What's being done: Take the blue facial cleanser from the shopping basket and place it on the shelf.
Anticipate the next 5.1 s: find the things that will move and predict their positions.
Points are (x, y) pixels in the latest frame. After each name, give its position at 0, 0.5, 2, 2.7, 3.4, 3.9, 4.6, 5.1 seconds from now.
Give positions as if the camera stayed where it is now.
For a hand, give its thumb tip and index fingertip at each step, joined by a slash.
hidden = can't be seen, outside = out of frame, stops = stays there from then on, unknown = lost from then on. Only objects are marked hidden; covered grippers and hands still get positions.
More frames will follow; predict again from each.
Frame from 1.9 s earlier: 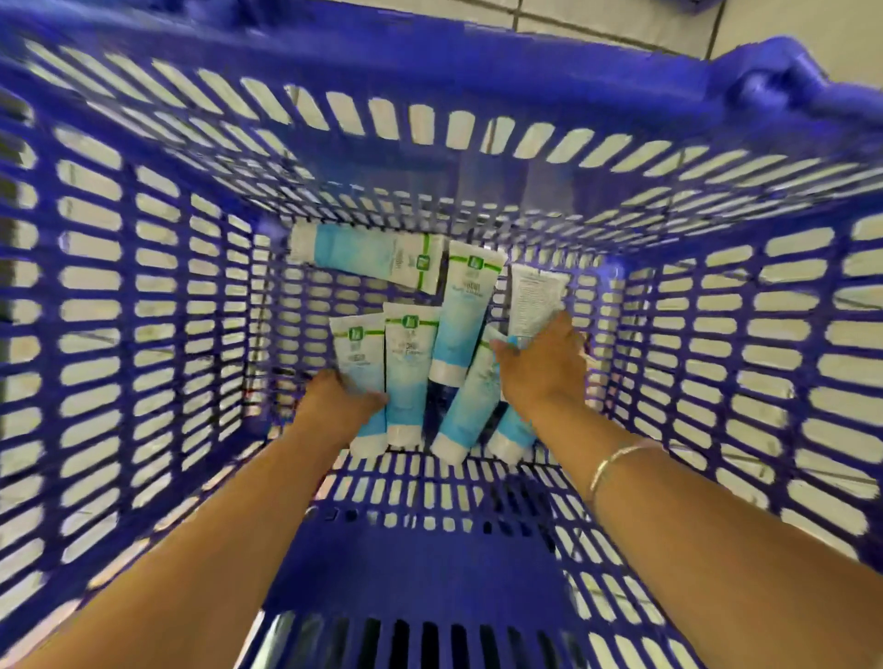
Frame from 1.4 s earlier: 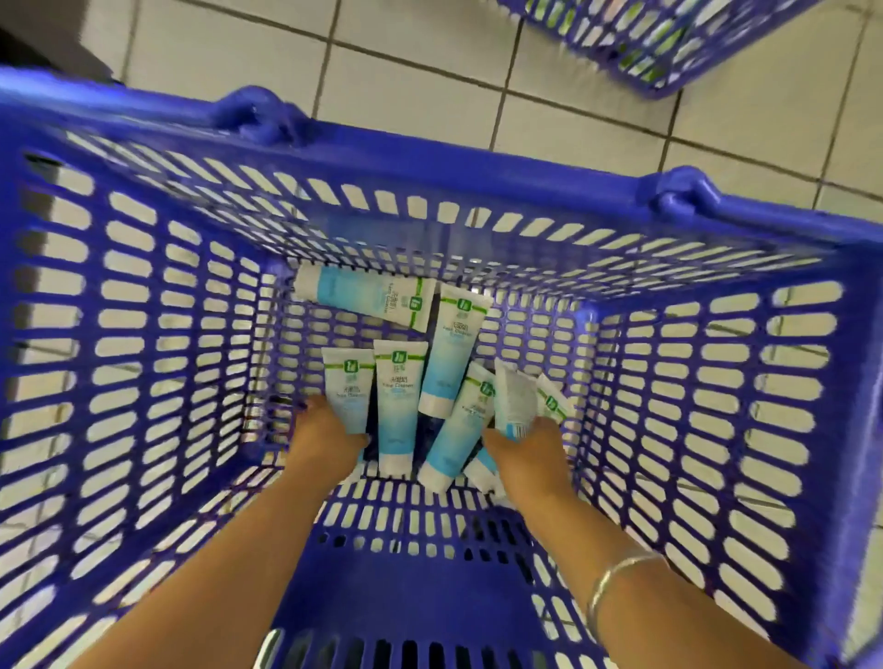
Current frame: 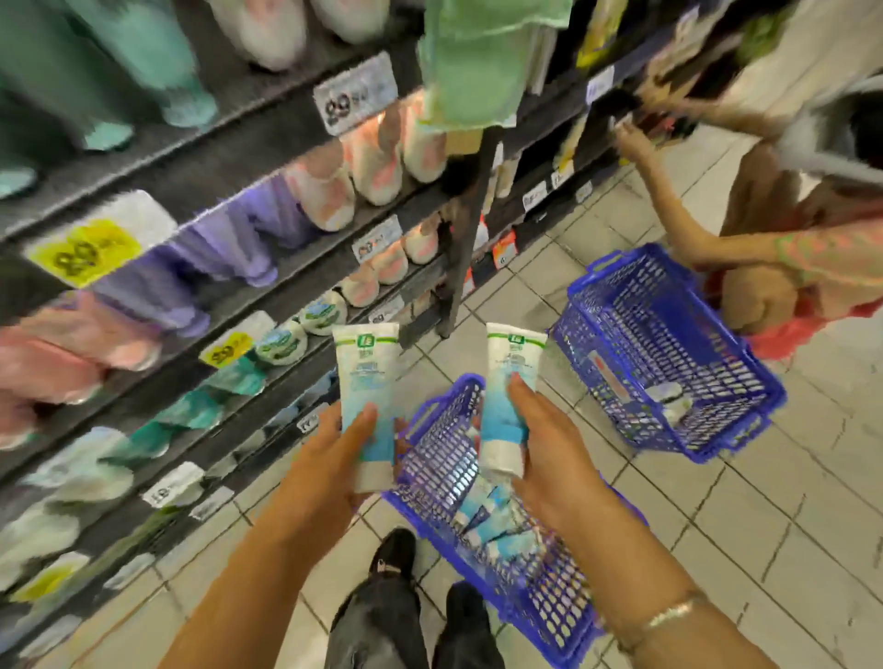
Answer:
blue and white facial cleanser tube: (509, 400) outside hidden hidden hidden hidden hidden hidden
right hand: (505, 378)/(486, 381) outside unknown

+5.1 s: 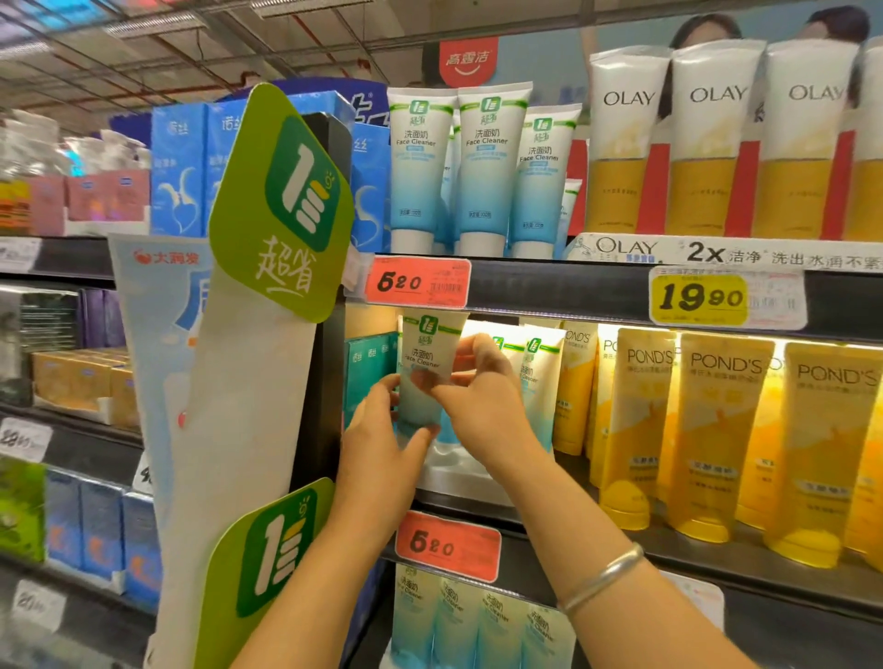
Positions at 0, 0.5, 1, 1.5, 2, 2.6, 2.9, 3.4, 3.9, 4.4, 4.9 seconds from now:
blue and white facial cleanser tube: (424, 377) (409, 374) (400, 383) stops
left hand: (433, 421)/(408, 370) (410, 426)/(394, 399) (417, 429)/(386, 383) (485, 666)/(501, 648) outside unknown
right hand: (411, 373)/(440, 357) (390, 375)/(427, 369) (454, 363)/(454, 373) (590, 595)/(588, 614) unknown

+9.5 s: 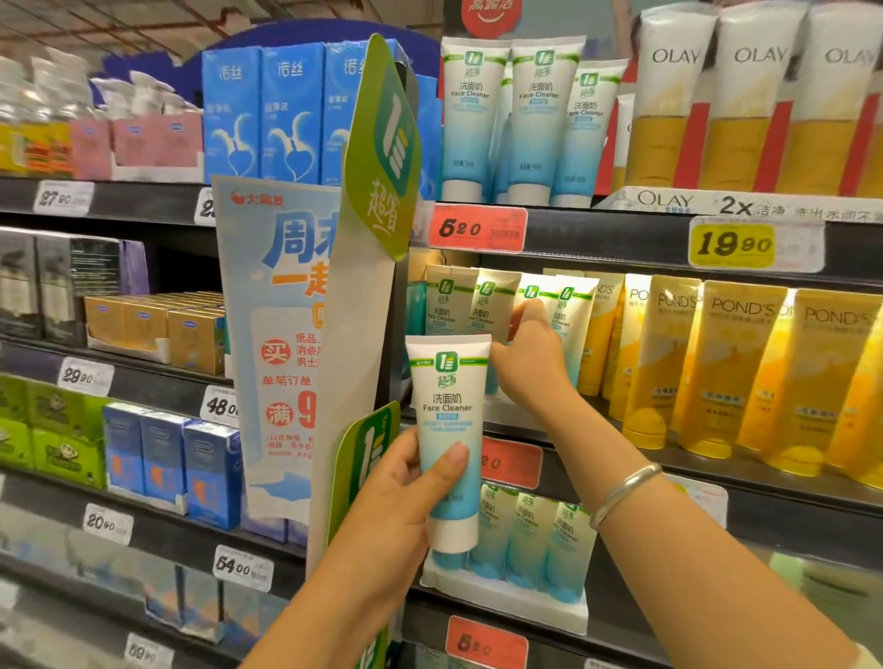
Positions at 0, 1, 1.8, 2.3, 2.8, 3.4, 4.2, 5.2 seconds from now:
blue and white facial cleanser tube: (450, 441) (564, 335) (528, 336) stops
left hand: (470, 457)/(471, 417) (553, 361)/(529, 334) (522, 362)/(506, 331) (554, 463)/(568, 467) outside unknown
right hand: (484, 334)/(505, 317) (559, 308)/(573, 299) (512, 325)/(543, 299) (623, 467)/(615, 477) outside unknown

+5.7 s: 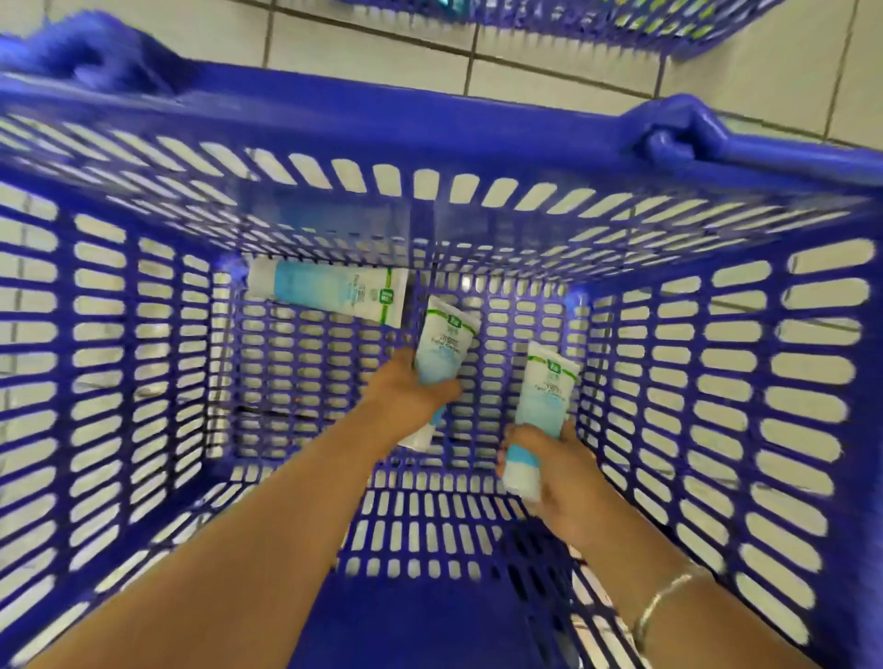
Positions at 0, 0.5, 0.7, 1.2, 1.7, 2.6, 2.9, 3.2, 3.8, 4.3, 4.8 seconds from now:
blue and white facial cleanser tube: (539, 419) (576, 652) hidden hidden hidden hidden hidden hidden hidden hidden hidden
blue and white facial cleanser tube: (437, 370) outside hidden hidden hidden hidden hidden hidden hidden hidden hidden
left hand: (458, 381)/(429, 364) outside/(112, 623) unknown
right hand: (500, 432)/(515, 414) (484, 542)/(483, 579) unknown

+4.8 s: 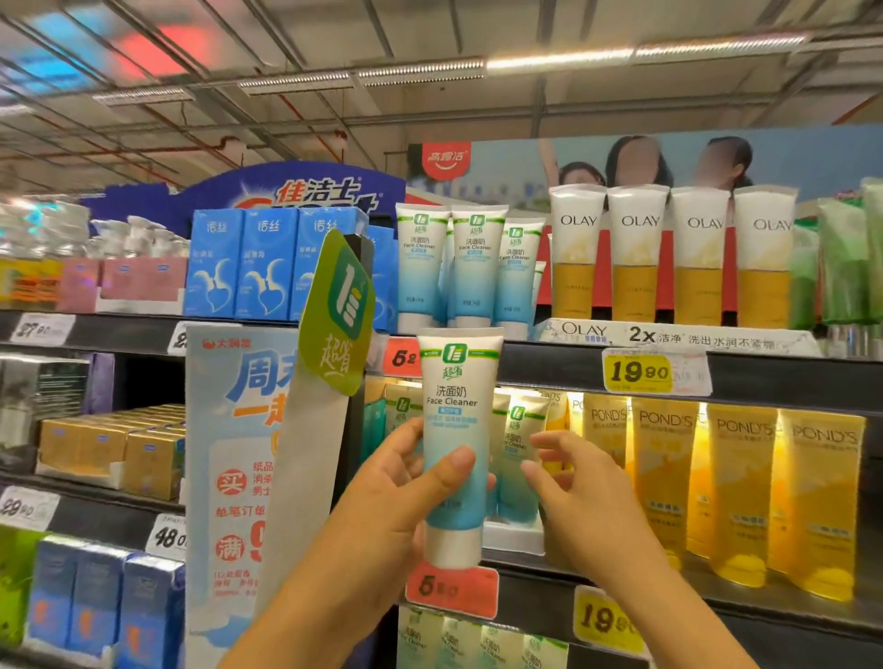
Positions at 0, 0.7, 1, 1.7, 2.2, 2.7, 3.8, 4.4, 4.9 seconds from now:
blue and white facial cleanser tube: (457, 446) (553, 230) (536, 262) (531, 269) (527, 267) (524, 264) (517, 266) (521, 266) (499, 272)
left hand: (472, 468)/(472, 420) (566, 247)/(542, 226) (544, 278)/(514, 255) (536, 293)/(499, 269) (534, 297)/(505, 281) (526, 297)/(499, 280) (492, 304)/(457, 287) (489, 304)/(454, 288) (545, 381)/(542, 398)
right hand: (519, 450)/(521, 421) (548, 206)/(543, 200) (518, 231)/(533, 230) (517, 241)/(536, 236) (514, 241)/(538, 238) (516, 254)/(545, 242) (501, 292)/(541, 268) (507, 289)/(544, 269) (593, 403)/(584, 408)

